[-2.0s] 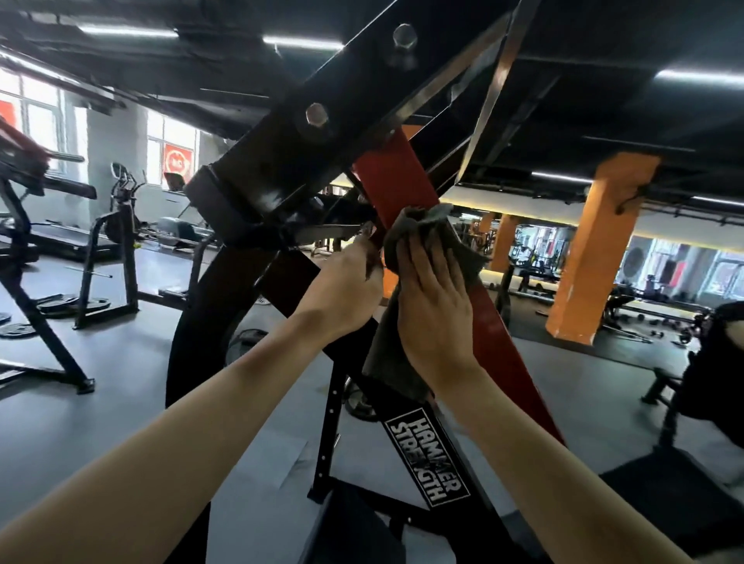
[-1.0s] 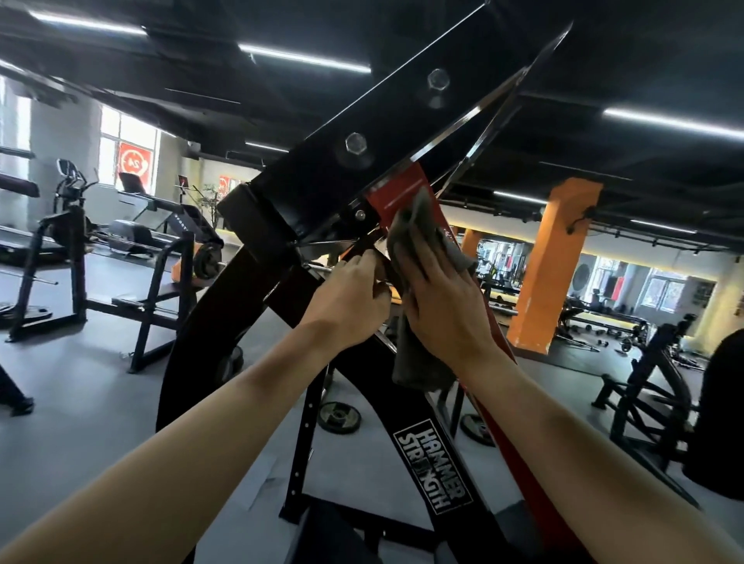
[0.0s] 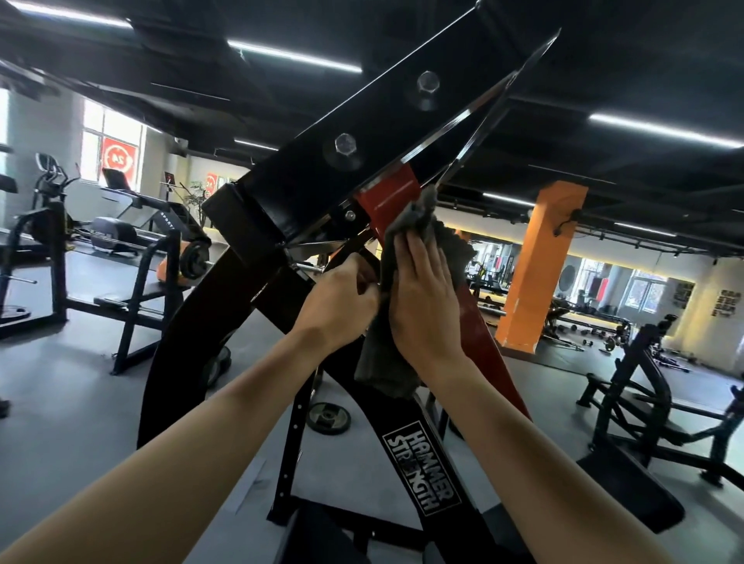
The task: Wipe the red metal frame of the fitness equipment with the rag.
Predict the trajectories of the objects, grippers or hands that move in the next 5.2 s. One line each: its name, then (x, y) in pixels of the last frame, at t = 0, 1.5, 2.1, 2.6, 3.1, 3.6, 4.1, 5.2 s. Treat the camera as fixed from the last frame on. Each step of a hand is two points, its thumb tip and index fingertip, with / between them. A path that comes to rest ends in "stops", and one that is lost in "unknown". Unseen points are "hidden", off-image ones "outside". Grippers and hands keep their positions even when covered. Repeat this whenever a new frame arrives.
dark gray rag: (407, 291) (406, 302) (431, 302) (424, 301) (438, 280) (461, 349) (483, 384) outside
left hand: (375, 283)/(378, 280) (373, 305)/(362, 308) (376, 304)/(363, 317) (388, 278)/(385, 292) (420, 272)/(401, 277) (440, 293)/(405, 302) (448, 319)/(420, 330) (550, 517)/(530, 510)
right hand: (397, 280)/(407, 233) (408, 301)/(389, 263) (414, 310)/(421, 263) (431, 256)/(449, 228) (449, 221)/(418, 258) (470, 304)/(455, 301) (494, 347)/(475, 329) (588, 528)/(570, 501)

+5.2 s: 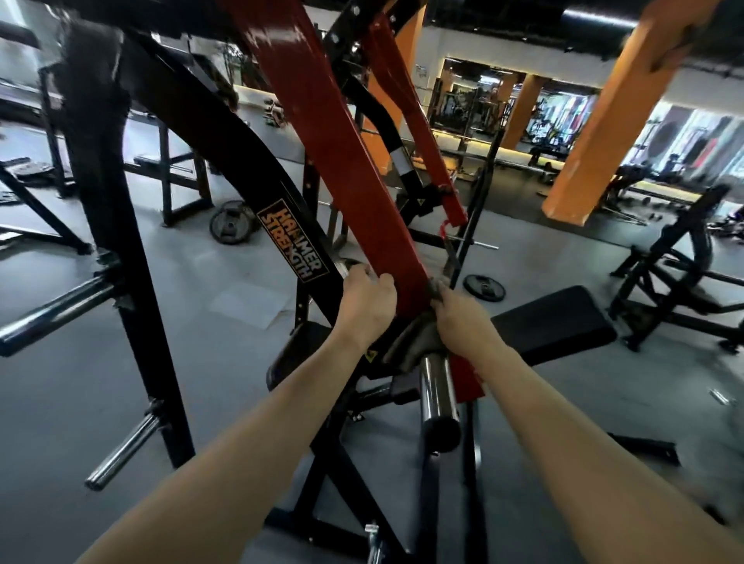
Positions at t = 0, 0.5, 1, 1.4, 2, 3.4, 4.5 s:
dark gray rag: (416, 335) (425, 339) (443, 338) (448, 347) (453, 347) (467, 357) (478, 374)
left hand: (382, 278)/(374, 276) (418, 298)/(395, 277) (438, 303)/(398, 278) (444, 312)/(403, 280) (446, 313)/(405, 278) (453, 341)/(436, 310) (447, 348)/(437, 318)
right hand: (438, 300)/(439, 285) (446, 311)/(439, 283) (456, 317)/(443, 317) (457, 309)/(439, 306) (459, 308)/(441, 299) (458, 345)/(460, 307) (477, 348)/(463, 351)

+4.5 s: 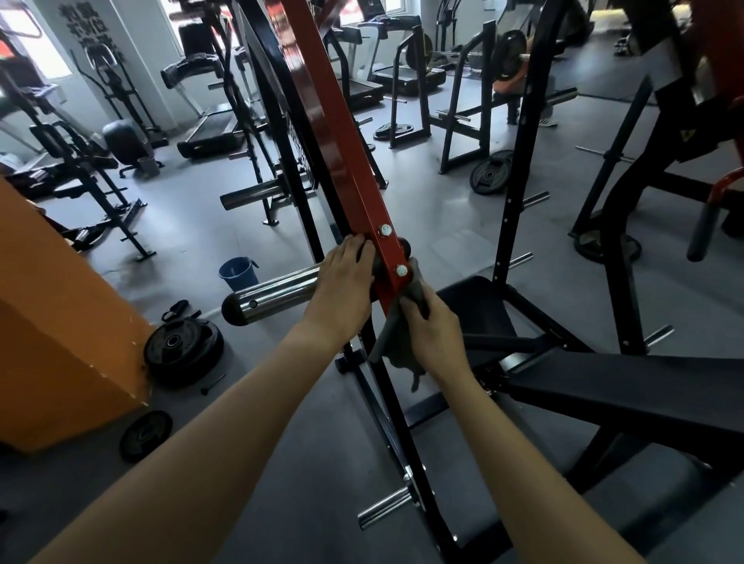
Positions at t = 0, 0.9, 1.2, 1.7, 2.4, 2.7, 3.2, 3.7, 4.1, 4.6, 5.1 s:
dark gray rag: (400, 328) (394, 317) (406, 340) (397, 337) (412, 356) (394, 347) (400, 339) (406, 344) (411, 317) (414, 334) (435, 346)
left hand: (367, 280)/(370, 244) (367, 279)/(369, 241) (364, 281)/(368, 241) (366, 283)/(366, 238) (363, 289)/(359, 236) (369, 296)/(361, 243) (369, 291)/(364, 243) (373, 271)/(361, 245) (401, 235)/(361, 237) stops
right hand: (410, 299)/(401, 297) (395, 282)/(402, 270) (393, 323)/(420, 302) (386, 330)/(427, 301) (397, 342)/(433, 320) (394, 330)/(419, 305) (418, 311)/(413, 320) (427, 291)/(410, 312) (422, 263)/(409, 282) (413, 285)/(412, 314) (428, 288)/(427, 318)

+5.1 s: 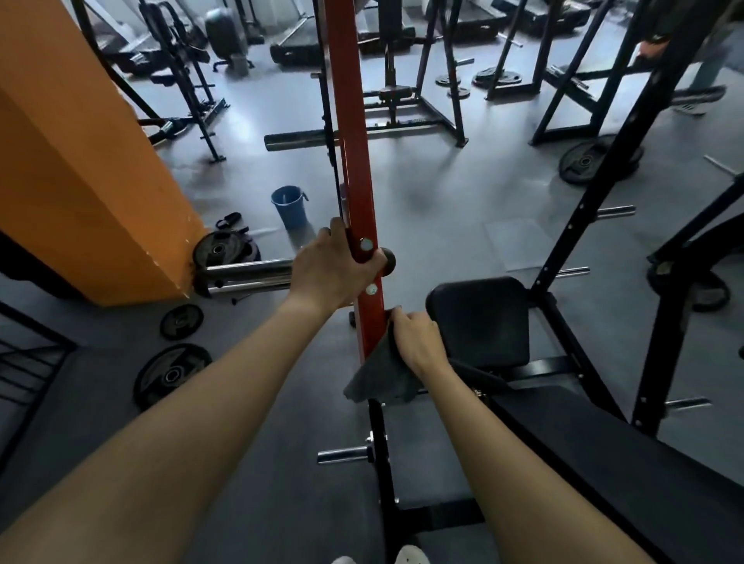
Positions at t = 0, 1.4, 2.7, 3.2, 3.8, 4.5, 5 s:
dark gray rag: (385, 366) (368, 231) (371, 159) (370, 146) (369, 44) (365, 39) (373, 46)
left hand: (382, 249)/(345, 234) (342, 198)/(332, 210) (345, 83)/(335, 114) (335, 28)/(333, 64) outside outside outside
right hand: (399, 309)/(390, 336) (377, 168)/(344, 190) (359, 56)/(329, 88) (359, 61)/(335, 80) outside outside outside

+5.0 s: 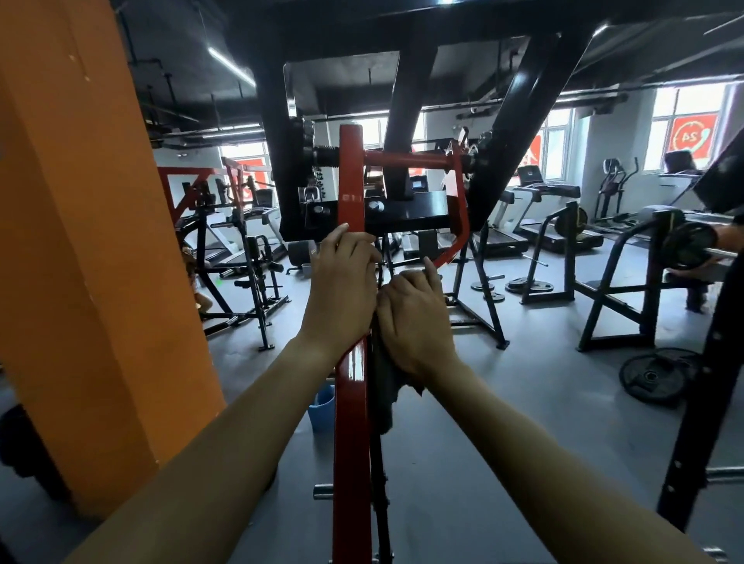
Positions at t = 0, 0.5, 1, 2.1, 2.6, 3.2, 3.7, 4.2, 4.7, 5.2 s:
dark gray rag: (389, 366) (396, 365) (414, 357) (402, 340) (417, 291) (453, 276) (481, 251) (442, 248) (436, 236) (435, 225)
left hand: (366, 262)/(377, 259) (364, 267)/(378, 266) (366, 269)/(379, 271) (367, 265)/(380, 273) (367, 266)/(379, 275) (366, 268)/(378, 274) (376, 249)/(371, 251) (387, 217)/(387, 228) stops
right hand: (383, 293)/(384, 309) (390, 290)/(395, 302) (397, 284)/(404, 294) (403, 294)/(404, 276) (400, 299)/(400, 279) (416, 281)/(426, 251) (445, 252)/(436, 254) (445, 208)/(444, 214) (444, 200)/(445, 209) (443, 191)/(446, 200)

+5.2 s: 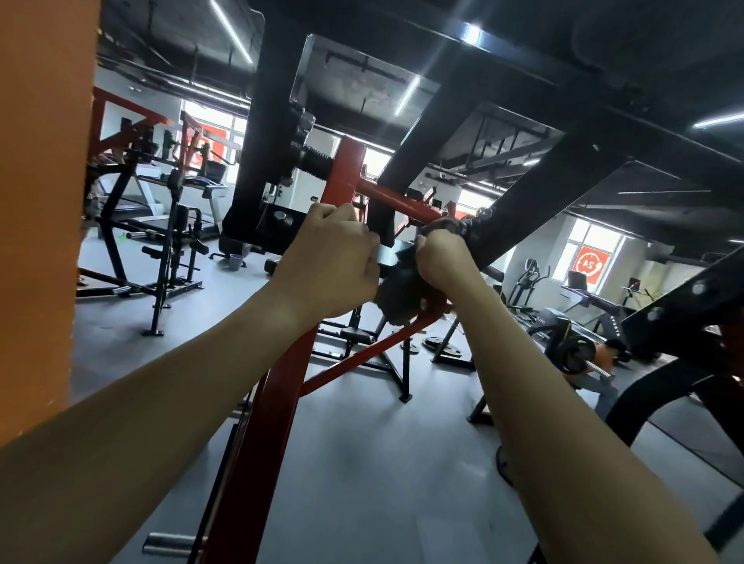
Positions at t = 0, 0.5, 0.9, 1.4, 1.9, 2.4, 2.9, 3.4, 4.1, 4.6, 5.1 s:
dark gray rag: (407, 281) (408, 288) (431, 291) (412, 295) (419, 307) (411, 293) (411, 290) (371, 349) outside outside (203, 356)
left hand: (366, 256)/(363, 271) (367, 257)/(364, 269) (367, 258)/(362, 271) (369, 258)/(365, 268) (367, 259)/(362, 270) (369, 261)/(362, 269) (364, 255)/(364, 269) (318, 350)/(336, 351) outside outside (186, 357)/(191, 366)
right hand: (428, 250)/(426, 259) (421, 250)/(422, 268) (431, 289)/(423, 236) (403, 307)/(393, 256) (423, 303)/(430, 306) (424, 302)/(415, 295) (422, 300)/(419, 296) (345, 341)/(329, 344) outside outside (212, 358)/(221, 333)

